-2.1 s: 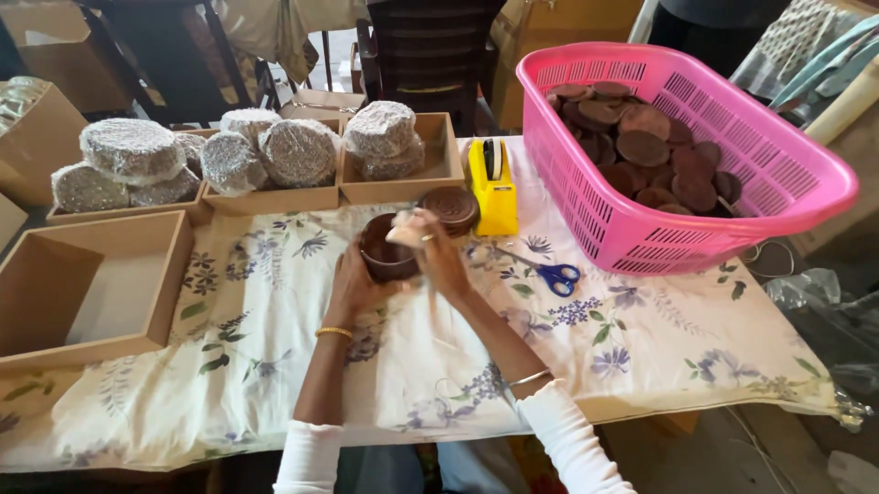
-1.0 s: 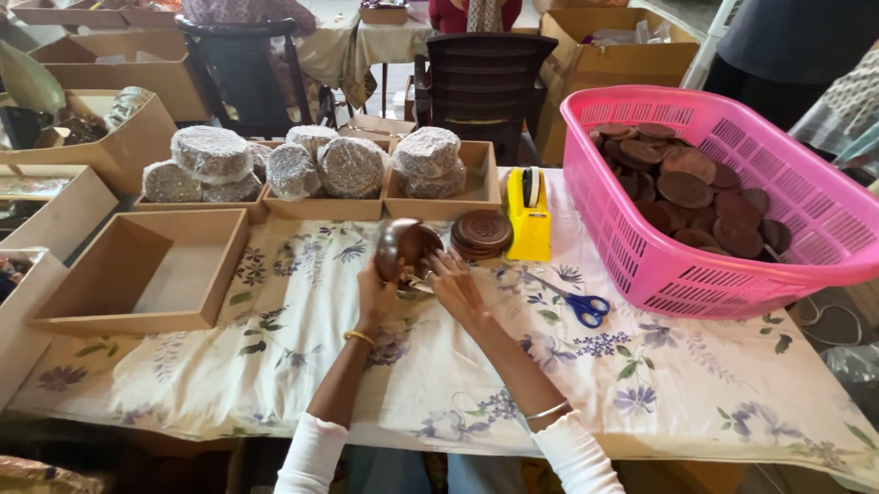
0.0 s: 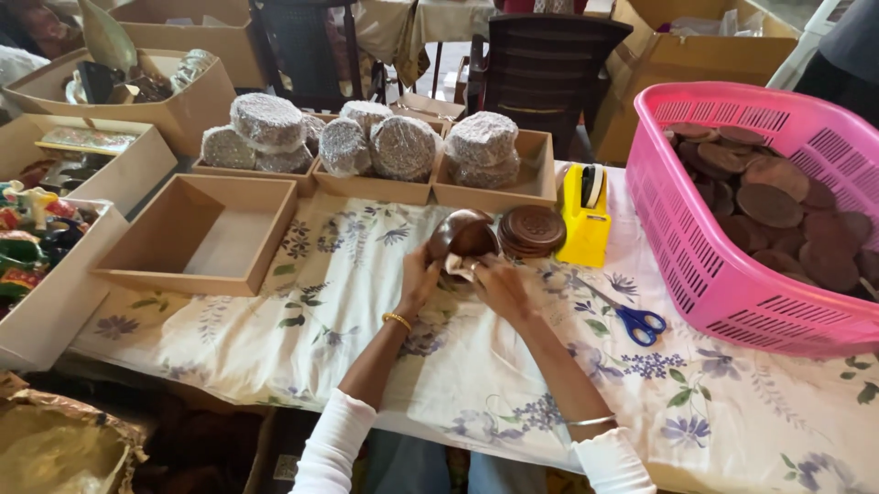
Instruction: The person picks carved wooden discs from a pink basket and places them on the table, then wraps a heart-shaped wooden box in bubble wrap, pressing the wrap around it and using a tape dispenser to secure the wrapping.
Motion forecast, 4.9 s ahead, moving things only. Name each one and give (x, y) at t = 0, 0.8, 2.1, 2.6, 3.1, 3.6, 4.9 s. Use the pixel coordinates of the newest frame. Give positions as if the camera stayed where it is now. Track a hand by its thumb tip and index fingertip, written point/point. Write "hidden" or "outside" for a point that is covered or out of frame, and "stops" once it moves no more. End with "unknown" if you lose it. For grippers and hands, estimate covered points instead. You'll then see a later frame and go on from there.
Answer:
heart-shaped dark wooden box: (463, 239) (463, 245) (469, 243) (489, 254) (484, 252) (476, 252) (487, 231)
small beige wiping cloth: (460, 266) (471, 263) (495, 246) (513, 254) (498, 254) (483, 263) (486, 249)
left hand: (440, 256)/(444, 235) (445, 257)/(445, 239) (452, 255)/(451, 240) (493, 295)/(481, 246) (488, 290)/(457, 222) (482, 286)/(462, 228) (492, 273)/(461, 210)
right hand: (466, 278)/(467, 259) (483, 272)/(476, 263) (502, 256)/(502, 240) (506, 249)/(511, 238) (499, 247)/(493, 250) (493, 250)/(487, 246) (498, 214)/(496, 214)

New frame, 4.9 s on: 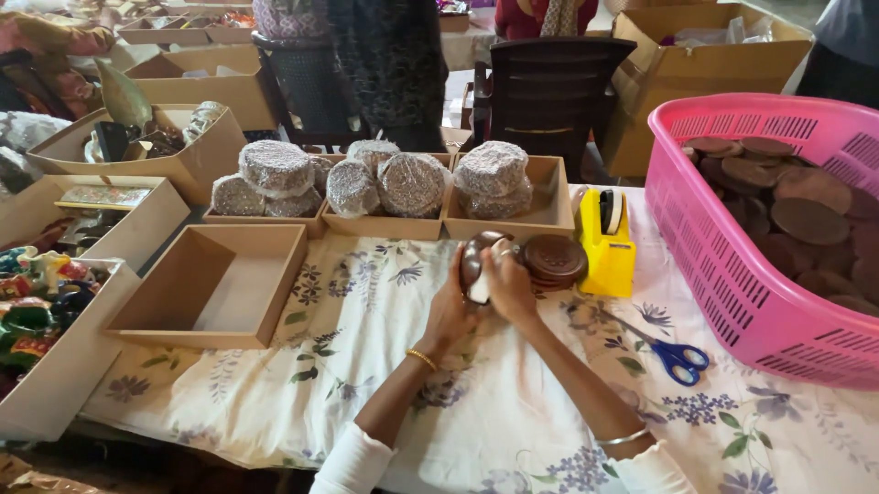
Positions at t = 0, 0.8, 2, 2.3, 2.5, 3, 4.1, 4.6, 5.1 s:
heart-shaped dark wooden box: (483, 262) (480, 254) (460, 268) (484, 269) (463, 264) (469, 279) (487, 279) (481, 276) (479, 276)
small beige wiping cloth: (485, 280) (479, 272) (484, 246) (500, 281) (471, 291) (485, 266) (523, 256) (505, 264) (488, 271)
left hand: (491, 304)/(456, 244) (481, 297)/(446, 242) (450, 260)/(432, 242) (487, 291)/(464, 241) (463, 267)/(437, 232) (466, 281)/(443, 237) (482, 302)/(469, 247) (489, 303)/(452, 247) (500, 325)/(457, 251)
right hand: (493, 245)/(493, 244) (485, 262)/(487, 256) (513, 255)/(507, 242) (486, 296)/(482, 284) (474, 299)/(472, 290) (495, 302)/(489, 293) (512, 291)/(507, 280) (480, 300)/(477, 290) (491, 259)/(488, 249)

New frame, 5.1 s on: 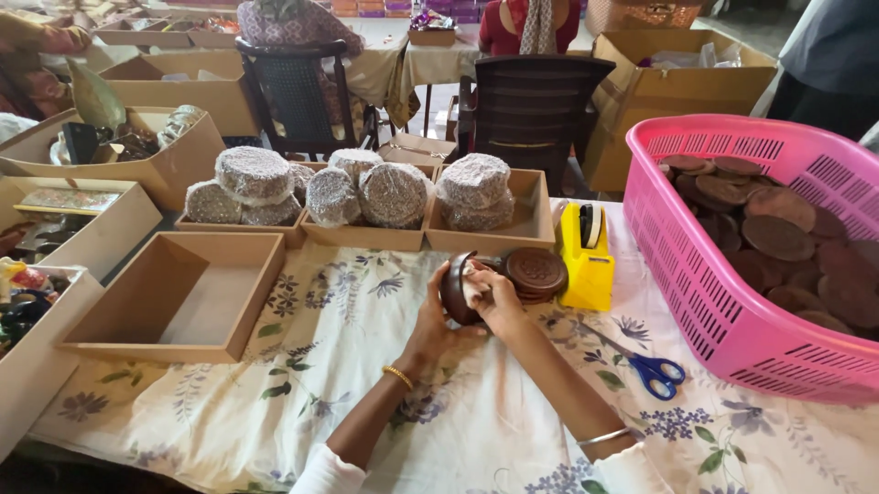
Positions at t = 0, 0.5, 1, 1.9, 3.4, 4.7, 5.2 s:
heart-shaped dark wooden box: (467, 288) (464, 288) (475, 298) (479, 297) (477, 297) (482, 290) (488, 305)
small beige wiping cloth: (475, 284) (482, 284) hidden hidden hidden (538, 263) (506, 266)
left hand: (487, 337)/(446, 264) (477, 317)/(442, 265) (471, 309)/(449, 268) (477, 317)/(458, 269) (473, 310)/(457, 269) (487, 313)/(478, 305) (484, 344)/(479, 329)
right hand: (478, 272)/(475, 263) (484, 298)/(479, 278) (491, 297)/(481, 280) (486, 290)/(481, 278) (483, 317)/(474, 306) (552, 246)/(558, 238) (504, 266)/(500, 265)

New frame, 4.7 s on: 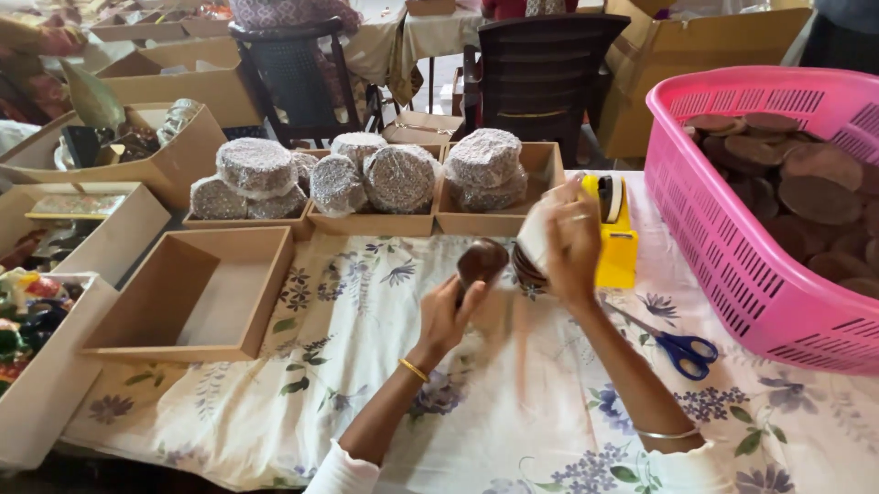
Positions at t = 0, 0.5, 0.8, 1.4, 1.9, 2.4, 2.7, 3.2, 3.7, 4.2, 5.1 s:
heart-shaped dark wooden box: (481, 268) (489, 282) (482, 274) (470, 293) (469, 304) (504, 293) (474, 289) (475, 298) (476, 294) (466, 299) (472, 304)
small beige wiping cloth: (536, 236) (505, 240) (452, 270) (490, 251) (468, 273) (526, 251) (493, 255) (454, 268) (440, 288) (447, 281) (472, 268)
left hand: (488, 291)/(479, 283) (487, 322)/(482, 307) (481, 320)/(479, 300) (483, 323)/(486, 306) (489, 333)/(486, 304) (492, 336)/(497, 309) (499, 345)/(497, 315) (489, 337)/(482, 309) (478, 323)/(474, 294) (485, 338)/(484, 308) (481, 345)/(480, 310)
right hand: (550, 216)/(557, 207) (503, 240)/(499, 240) (448, 294)/(451, 276) (496, 253)/(479, 258) (462, 277)/(460, 278) (525, 239)/(509, 251) (495, 258)/(486, 258) (451, 277)/(443, 273) (447, 292)/(435, 275) (460, 293)/(449, 277) (469, 278)/(460, 264)

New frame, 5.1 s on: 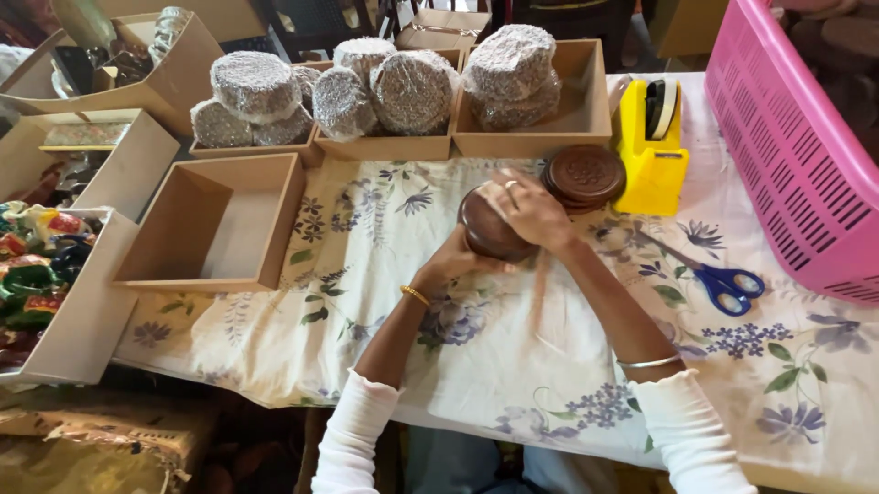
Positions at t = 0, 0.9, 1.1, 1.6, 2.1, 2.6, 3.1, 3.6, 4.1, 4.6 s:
heart-shaped dark wooden box: (496, 225) (503, 219) (500, 224) (515, 237) (527, 222) (508, 217) (516, 224) (497, 205) (487, 222) (523, 213)
small beige wiping cloth: (497, 185) (514, 189) (496, 191) (492, 194) (472, 218) (526, 180) (518, 190) (538, 180) (505, 181) (549, 171)
left hand: (504, 269)/(504, 232) (512, 275)/(515, 245) (510, 277)/(517, 250) (529, 282)/(525, 255) (528, 281)/(524, 253) (525, 281)/(523, 264) (511, 245)/(488, 186) (488, 219)/(468, 191) (502, 242)/(471, 219) (517, 255)/(502, 235)
right hand: (494, 197)/(485, 181) (517, 175)/(526, 191) (498, 199)/(511, 178) (488, 194)/(490, 197) (468, 211)/(468, 207) (533, 164)/(524, 173) (518, 170)/(521, 174) (548, 159)/(530, 160) (502, 179)/(496, 181) (560, 154)/(540, 170)

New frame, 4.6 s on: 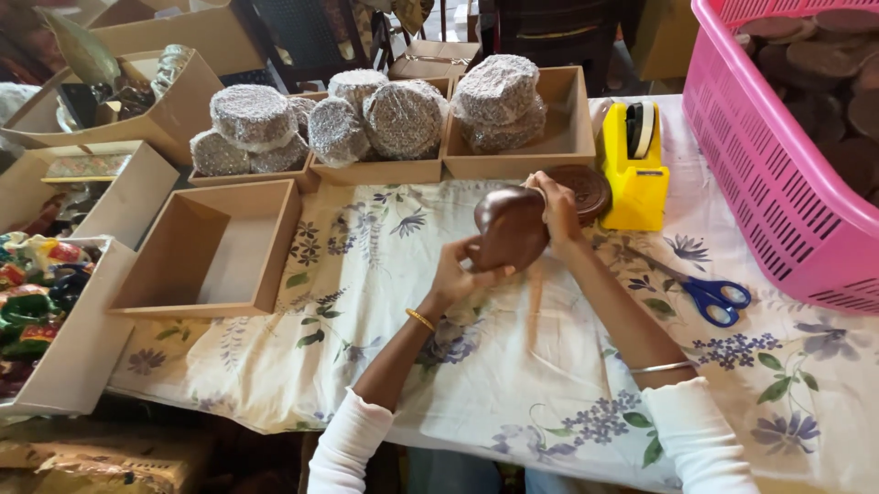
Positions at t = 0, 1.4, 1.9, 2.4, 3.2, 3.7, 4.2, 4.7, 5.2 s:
heart-shaped dark wooden box: (511, 229) (486, 237) (445, 252) (455, 233) (427, 235) stops
small beige wiping cloth: (534, 189) (516, 202) (624, 152) (562, 213) (604, 166) (695, 134) (661, 161) (487, 210) (485, 210)
carved wooden disc: (581, 188) (581, 188) (581, 188) (555, 205) (582, 170) (628, 202) (688, 244) stops
dark wooden disc: hidden hidden hidden hidden (568, 202) (568, 199) (533, 229) (488, 249) (482, 244)
left hand: (507, 269)/(492, 251) (505, 283)/(509, 262) (473, 282)/(460, 270) (439, 269)/(437, 247) (548, 250)/(546, 214) (562, 228)/(551, 193) (517, 230)/(510, 228) (485, 251)/(472, 247) (490, 256)/(473, 233)
right hand: (544, 173)/(526, 188) (511, 195)/(519, 195) (602, 154)/(625, 126) (562, 238)/(555, 198) (597, 172)/(598, 154) (675, 141)/(700, 119) (652, 170)/(673, 142) (497, 239)/(488, 210) (522, 242)/(512, 211)

